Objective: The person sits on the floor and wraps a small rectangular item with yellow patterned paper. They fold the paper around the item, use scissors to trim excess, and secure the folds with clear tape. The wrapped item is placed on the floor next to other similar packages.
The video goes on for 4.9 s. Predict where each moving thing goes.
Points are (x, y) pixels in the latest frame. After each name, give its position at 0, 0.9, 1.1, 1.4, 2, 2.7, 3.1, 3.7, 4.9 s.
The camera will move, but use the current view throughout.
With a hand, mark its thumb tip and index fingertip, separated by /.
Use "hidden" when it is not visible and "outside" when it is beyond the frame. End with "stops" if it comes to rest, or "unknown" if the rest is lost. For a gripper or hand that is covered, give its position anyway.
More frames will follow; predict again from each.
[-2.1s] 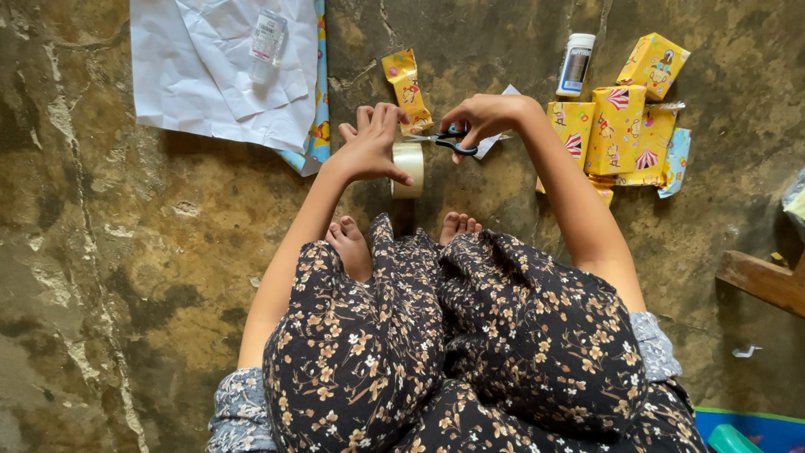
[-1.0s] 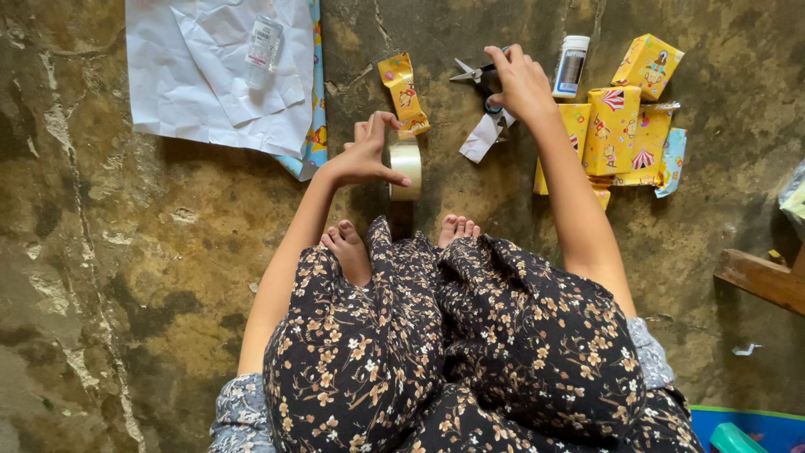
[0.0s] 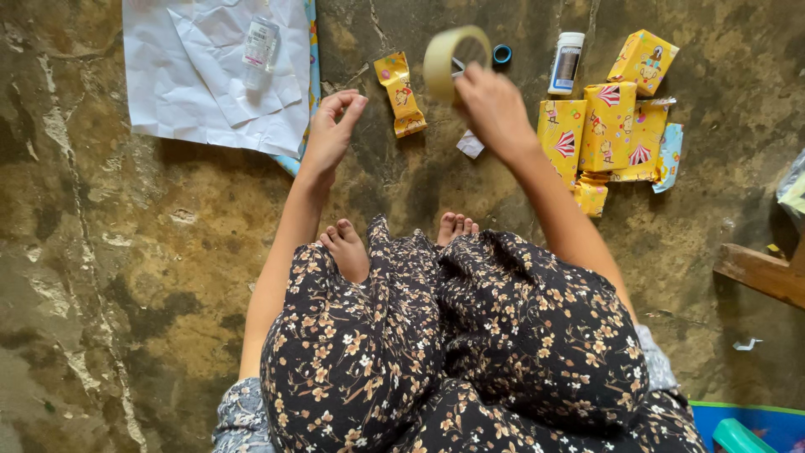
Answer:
roll of clear tape: (457, 64) (461, 32) stops
small yellow paper-wrapped package: (400, 94) (400, 94) (400, 94) (394, 99) (394, 114) (396, 114) (397, 115) (399, 117) (402, 121)
left hand: (359, 103)/(361, 104) (376, 113)/(372, 96) (393, 145)/(376, 127) (404, 141)/(381, 130) (400, 149)/(381, 136) (403, 149)/(385, 134) (404, 152)/(385, 135) (405, 152)/(386, 136) (406, 150)/(399, 138)
right hand: (466, 105)/(466, 93) (438, 101)/(441, 101) (438, 126)/(456, 86) (417, 132)/(449, 92) (420, 138)/(445, 97) (425, 135)/(425, 138) (422, 143)/(420, 144) (419, 144)/(423, 146) (420, 142)/(433, 136)

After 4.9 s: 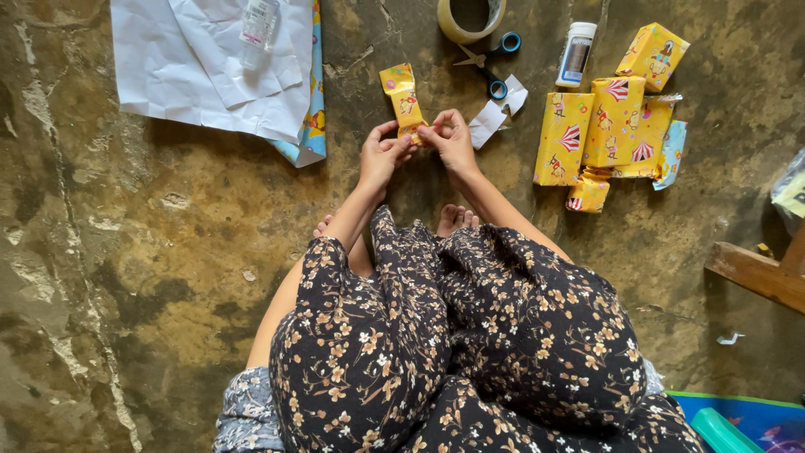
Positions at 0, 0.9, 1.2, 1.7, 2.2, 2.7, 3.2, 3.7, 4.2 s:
small yellow paper-wrapped package: (405, 104) (407, 103) (418, 110) (416, 156) (413, 145) (417, 108) (416, 115) (403, 76) (402, 82)
left hand: (407, 136)/(401, 123) (404, 128)/(409, 134) (412, 129)/(410, 136) (414, 120)/(418, 112) (407, 108)/(403, 87) (393, 112)/(395, 109) (410, 109)/(408, 103) (396, 116)/(395, 108) (393, 132)/(398, 122)
right hand: (422, 128)/(435, 121) (424, 139)/(420, 126) (426, 144)/(425, 134) (432, 127)/(430, 120) (436, 106)/(435, 90) (457, 114)/(462, 86) (436, 106)/(433, 100) (420, 118)/(422, 112) (417, 130)/(418, 122)

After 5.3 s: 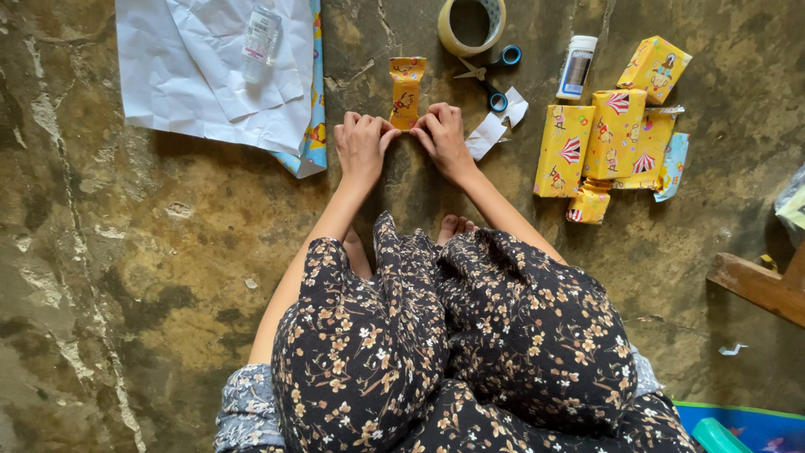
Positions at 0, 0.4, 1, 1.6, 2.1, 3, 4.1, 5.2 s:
roll of clear tape: (472, 24) (472, 24) (472, 24) (472, 24) (472, 24) (476, 18) (436, 103) (426, 154)
left hand: (397, 131)/(388, 128) (394, 132)/(381, 131) (398, 134)/(385, 130) (397, 133)/(375, 126) (398, 134)/(380, 126) (395, 129)/(380, 120) (418, 100)/(412, 97) (415, 118)/(407, 116)
right hand: (414, 131)/(421, 125) (414, 132)/(427, 127) (414, 132)/(429, 128) (439, 149)/(409, 129) (446, 152)/(424, 131) (473, 52)/(472, 38) (446, 132)/(444, 114) (429, 153)/(427, 141)

